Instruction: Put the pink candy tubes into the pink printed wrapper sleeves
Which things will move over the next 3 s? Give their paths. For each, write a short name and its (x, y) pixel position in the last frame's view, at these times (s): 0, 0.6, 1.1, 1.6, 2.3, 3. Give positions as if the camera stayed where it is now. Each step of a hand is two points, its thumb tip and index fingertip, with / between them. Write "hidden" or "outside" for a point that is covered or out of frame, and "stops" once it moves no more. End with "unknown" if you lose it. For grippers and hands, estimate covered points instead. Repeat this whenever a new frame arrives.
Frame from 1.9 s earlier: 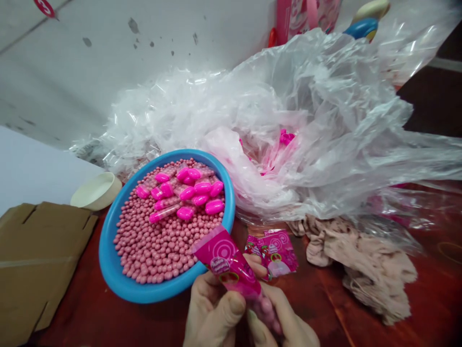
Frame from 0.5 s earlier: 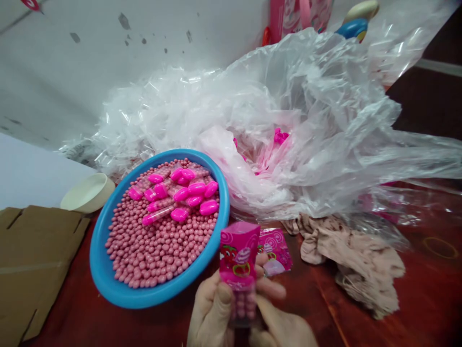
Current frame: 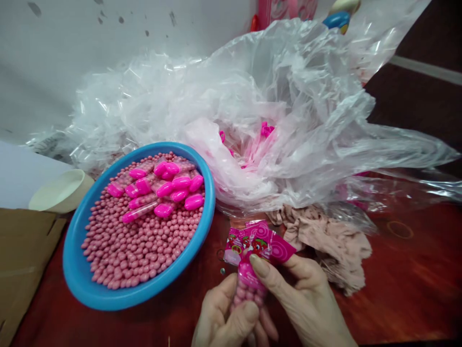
pink printed wrapper sleeve: (266, 249) (270, 251) (286, 264) (278, 245) (263, 238) (262, 235)
clear candy tube with pink cap: (247, 288) (245, 277) (251, 285) (252, 271) stops
left hand: (258, 298)/(269, 290) (259, 278)/(261, 298) (267, 296)/(265, 305) (271, 272)/(273, 275) (252, 261)/(258, 264) (244, 252)/(248, 252)
right hand: (247, 255)/(247, 269) (250, 256)/(246, 264) (250, 259)/(254, 271) (250, 259)/(244, 261) (247, 255)/(242, 267) (253, 247)/(247, 260)

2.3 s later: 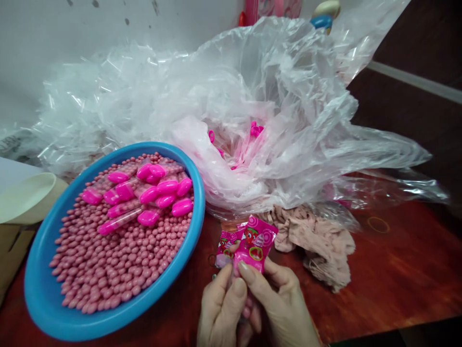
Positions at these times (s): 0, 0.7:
left hand: (244, 270)/(250, 271) (235, 262)/(240, 259)
right hand: (239, 264)/(234, 276) (245, 256)/(238, 269)

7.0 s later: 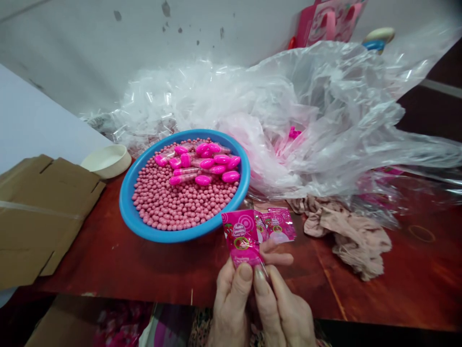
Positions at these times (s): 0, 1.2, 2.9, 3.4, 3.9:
pink printed wrapper sleeve: (242, 237) (274, 249) (262, 234) (254, 235) (256, 243)
clear candy tube with pink cap: (253, 271) (256, 283) (266, 264) (265, 262) (269, 276)
left hand: (244, 259)/(268, 253) (258, 255)/(257, 285) (258, 244)/(269, 249) (253, 242)/(268, 238) (257, 254)/(274, 248)
right hand: (257, 286)/(242, 267) (287, 238)/(293, 254) (259, 264)/(251, 268) unknown

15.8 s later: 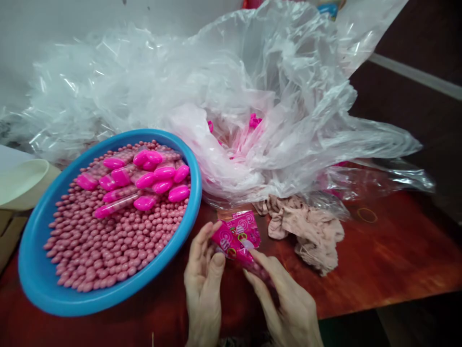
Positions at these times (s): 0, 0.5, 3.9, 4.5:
pink printed wrapper sleeve: (232, 245) (237, 255) (233, 240) (225, 264)
clear candy tube with pink cap: (256, 267) (265, 272) (243, 268) (247, 291)
left hand: (217, 245)/(211, 225) (227, 238)/(224, 254) (231, 249)/(244, 246) (223, 248)/(215, 238)
right hand: (253, 275)/(248, 251) (263, 279)/(256, 261) (233, 275)/(234, 282) (243, 295)/(236, 289)

